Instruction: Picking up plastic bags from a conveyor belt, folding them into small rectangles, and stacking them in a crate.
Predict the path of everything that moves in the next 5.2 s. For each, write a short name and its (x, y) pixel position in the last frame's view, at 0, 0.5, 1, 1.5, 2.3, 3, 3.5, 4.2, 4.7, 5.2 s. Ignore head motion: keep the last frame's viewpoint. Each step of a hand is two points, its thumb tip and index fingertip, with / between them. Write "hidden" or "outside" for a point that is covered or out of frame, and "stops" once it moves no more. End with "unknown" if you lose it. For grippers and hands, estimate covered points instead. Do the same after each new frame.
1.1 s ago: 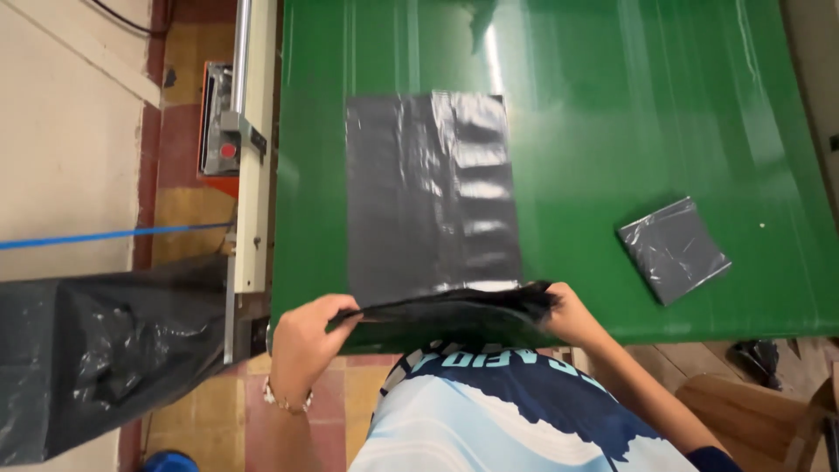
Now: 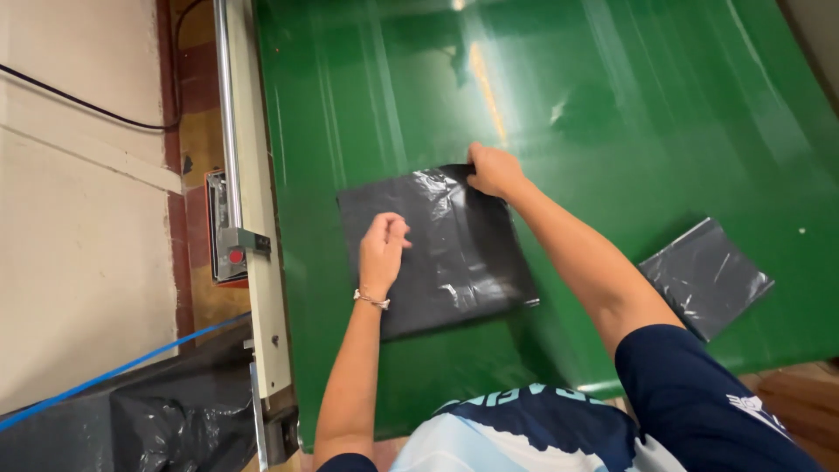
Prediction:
black plastic bag: (439, 249) (433, 288) (439, 291) (480, 325) (500, 307) (717, 287) (740, 293) outside outside outside
left hand: (392, 219)/(395, 221) (327, 275)/(351, 269) (396, 344)/(390, 338) (456, 284)/(465, 330) (486, 285)/(466, 283) (707, 254)/(679, 246) (725, 262)/(707, 251) outside outside outside
right hand: (468, 181)/(475, 165) (502, 309)/(495, 309) (473, 340)/(457, 312) (492, 368)/(471, 358) (539, 328)/(538, 314) (742, 304)/(781, 281) (779, 321)/(838, 282) outside outside outside

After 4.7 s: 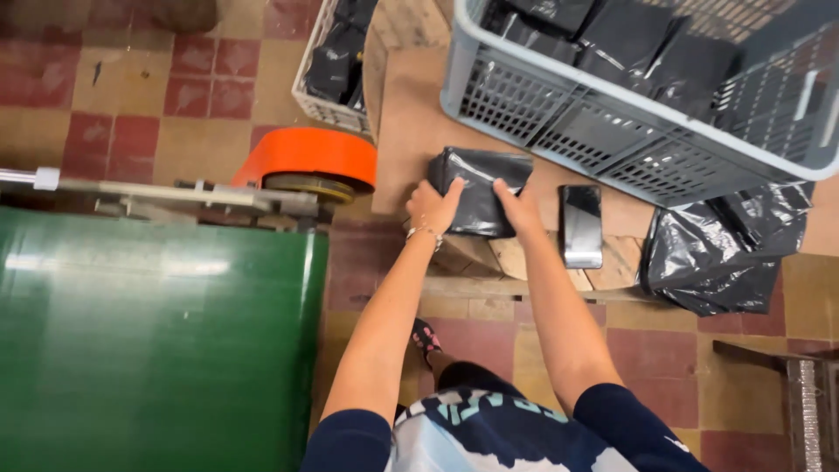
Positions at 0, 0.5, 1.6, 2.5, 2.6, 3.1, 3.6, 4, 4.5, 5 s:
black plastic bag: (485, 190) (479, 211) hidden hidden hidden hidden hidden hidden hidden hidden
stack of folded black plastic bags: (478, 194) (470, 213) (710, 128) (696, 69) (689, 74) (696, 58) (721, 52) (702, 58) (688, 63) (674, 75)
left hand: (461, 183)/(433, 190) (476, 206)/(436, 204) (713, 128)/(682, 90) (674, 128)/(673, 124) (733, 93)/(725, 101) (701, 70)/(703, 64) (716, 87)/(724, 91) (663, 171)/(671, 161) (702, 135)/(684, 139) (818, 117)/(750, 132)
right hand: (493, 179)/(512, 177) (481, 198)/(498, 198) (786, 105)/(777, 91) (705, 41)/(693, 18) (698, 44)/(687, 19) (697, 24)/(714, 22) (726, 16)/(726, 9) (714, 34)/(715, 38) (680, 59)/(681, 38) (653, 72)/(664, 53)

